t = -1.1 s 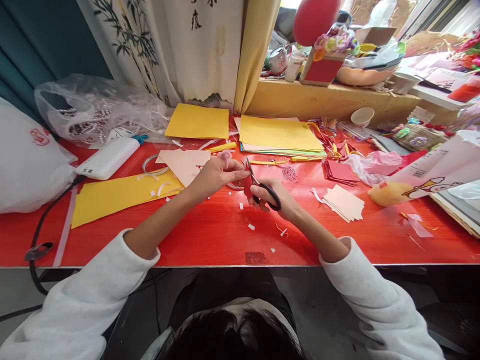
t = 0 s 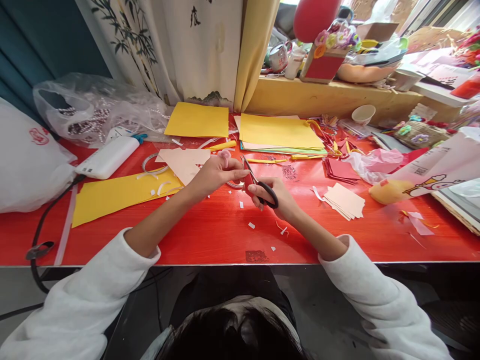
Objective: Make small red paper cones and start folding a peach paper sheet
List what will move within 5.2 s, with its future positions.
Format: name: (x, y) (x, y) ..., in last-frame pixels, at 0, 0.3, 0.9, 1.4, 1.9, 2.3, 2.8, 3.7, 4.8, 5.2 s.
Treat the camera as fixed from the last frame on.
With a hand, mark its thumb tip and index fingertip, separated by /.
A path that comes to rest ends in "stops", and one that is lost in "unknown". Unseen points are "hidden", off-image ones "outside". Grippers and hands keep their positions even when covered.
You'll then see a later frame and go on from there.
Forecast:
black-handled scissors: (258, 185) (258, 185) (258, 185) (276, 170) (265, 181) (264, 181) (264, 182) (262, 184) (259, 187) (259, 188)
red paper strip with white tape: (247, 176) (247, 176) (243, 181) (237, 167) (241, 158) (241, 158) (241, 159) (239, 160) (237, 164) (237, 165)
left hand: (255, 172)/(245, 182) (252, 172)/(242, 181) (252, 172)/(244, 181) (240, 166)/(236, 159) (238, 158)/(238, 157) (238, 156)/(235, 155) (236, 158)/(233, 158) (235, 157)/(233, 157) stops
right hand: (244, 187)/(255, 198) (244, 187)/(253, 199) (247, 184)/(251, 197) (270, 164)/(261, 177) (250, 181)/(248, 187) (248, 184)/(247, 190) (248, 185)/(247, 191) (245, 189)/(249, 193) (243, 190)/(246, 196) (243, 191)/(244, 196)

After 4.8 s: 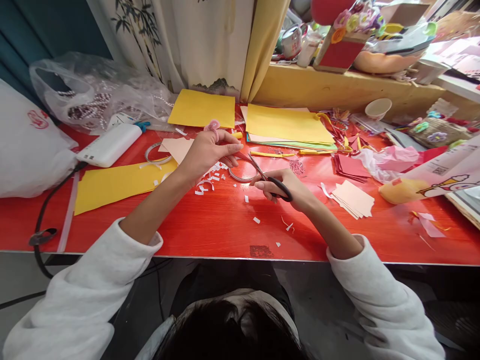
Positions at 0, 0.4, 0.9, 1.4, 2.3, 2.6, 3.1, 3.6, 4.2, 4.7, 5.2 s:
black-handled scissors: (267, 180) (267, 181) (266, 181) (265, 182) (263, 184) (263, 184) (264, 183) (263, 181) (286, 159) (289, 160) (270, 185)
red paper strip with white tape: (245, 155) (245, 156) (243, 158) (243, 158) (242, 158) (242, 158) (241, 158) (241, 159) (247, 156) (250, 161) (235, 198)
left hand: (242, 149)/(241, 144) (244, 151)/(243, 144) (241, 151)/(242, 144) (241, 151)/(240, 146) (240, 150)/(238, 151) (241, 151)/(238, 152) (240, 150)/(235, 150) (241, 151)/(237, 154) (242, 154)/(245, 147) (252, 166)/(257, 160) (249, 155)/(248, 161)
right hand: (251, 183)/(252, 189) (251, 184)/(251, 190) (249, 186)/(254, 193) (248, 187)/(262, 196) (247, 191)/(268, 197) (246, 192)/(264, 198) (246, 188)/(267, 198) (245, 190)/(252, 185) (265, 166)/(266, 155) (266, 168)/(269, 155) (269, 198)/(244, 189)

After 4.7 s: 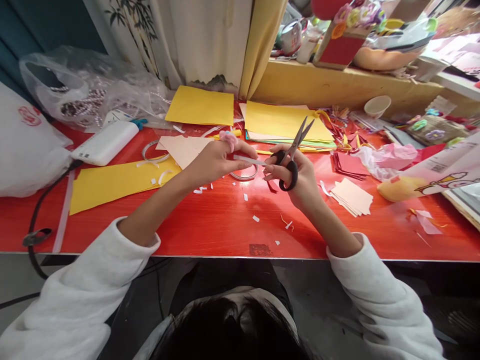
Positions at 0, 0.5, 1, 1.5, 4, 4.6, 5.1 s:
black-handled scissors: (289, 158) (272, 184) (274, 163) (271, 166) (309, 158) (337, 150) (310, 153)
red paper strip with white tape: (249, 160) (235, 197) stops
left hand: (252, 165)/(256, 158) (248, 153)/(247, 160) (250, 161)/(248, 160) (249, 165)/(248, 168) (277, 182)/(271, 180) (263, 173)/(263, 176) (241, 185)/(240, 176)
right hand: (266, 167)/(268, 153) (269, 197)/(244, 188) (268, 170)/(275, 136) (270, 172)/(270, 140) (281, 155)/(279, 145) (313, 135)/(292, 146) (284, 155)/(298, 134)

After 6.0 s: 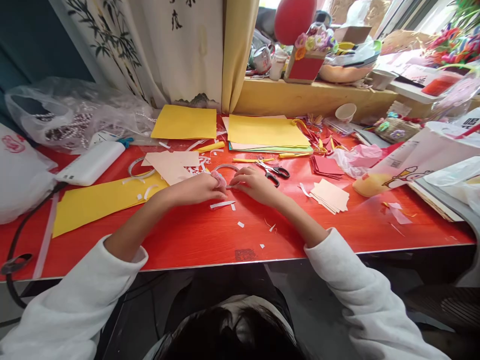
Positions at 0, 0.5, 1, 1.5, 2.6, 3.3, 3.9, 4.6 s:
thin roll of double-sided tape: (227, 175) (229, 166) (235, 180) (230, 182) (237, 178) (233, 166) (237, 176) (239, 176)
left hand: (228, 193)/(226, 198) (215, 171)/(218, 176) (229, 172)/(235, 166) (229, 176)/(233, 167) (234, 171)/(241, 172) (235, 174)/(233, 177) (234, 173)/(240, 162) (229, 167)/(237, 163)
right hand: (234, 185)/(230, 187) (239, 178)/(235, 168) (234, 181)/(231, 174) (236, 186)/(226, 164) (235, 192)/(228, 158) (235, 185)/(231, 157) (238, 178)/(239, 184) (239, 171)/(236, 173)

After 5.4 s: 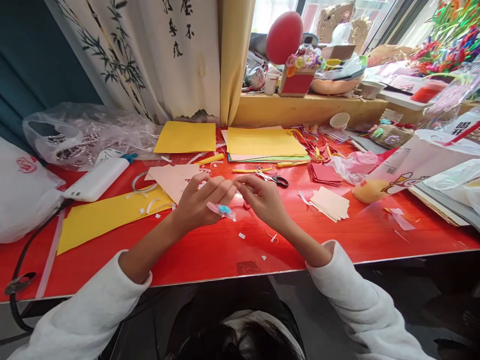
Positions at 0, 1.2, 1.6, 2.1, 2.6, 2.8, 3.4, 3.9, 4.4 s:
red paper strip with white tape: hidden (219, 196) (223, 183) (222, 182) (222, 180) (223, 178) (224, 177) (222, 176) (225, 172)
left hand: (228, 198)/(238, 195) (214, 165)/(213, 170) (223, 177)/(222, 178) (223, 176)/(223, 177) (225, 175)/(223, 174) (225, 175)/(223, 172) (224, 171)/(225, 171) (215, 160)/(219, 154) (225, 169)/(228, 170)
right hand: (236, 184)/(233, 188) (221, 200)/(225, 200) (225, 187)/(222, 188) (227, 182)/(222, 184) (228, 180)/(224, 181) (229, 179)/(224, 180) (230, 177)/(225, 175) stops

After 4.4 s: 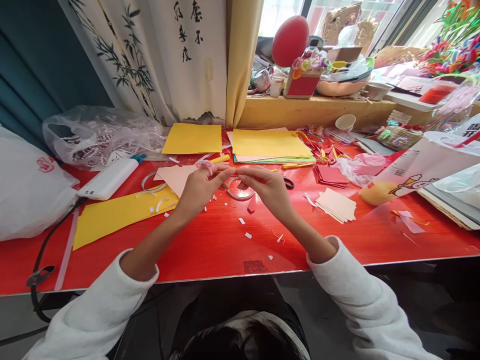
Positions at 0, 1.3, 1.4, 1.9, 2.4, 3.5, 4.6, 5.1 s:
thin roll of double-sided tape: (241, 189) (241, 189) (241, 189) (241, 189) (241, 189) (236, 173) (236, 184) (234, 185)
red paper strip with white tape: (235, 172) (241, 176) (239, 183) (234, 170) (240, 172) (225, 214) stops
left hand: (235, 169)/(236, 170) (238, 178)/(240, 179) (239, 178)/(240, 185) (234, 172)/(232, 171) (235, 175)/(232, 171) (225, 183)/(223, 187) (233, 179)/(236, 173) (223, 178)/(228, 180)
right hand: (241, 176)/(232, 172) (243, 171)/(240, 173) (243, 171)/(239, 172) (237, 177)/(232, 174) (241, 173)/(234, 180) (241, 181)/(240, 184) (237, 179)/(233, 184) (234, 180)/(227, 182)

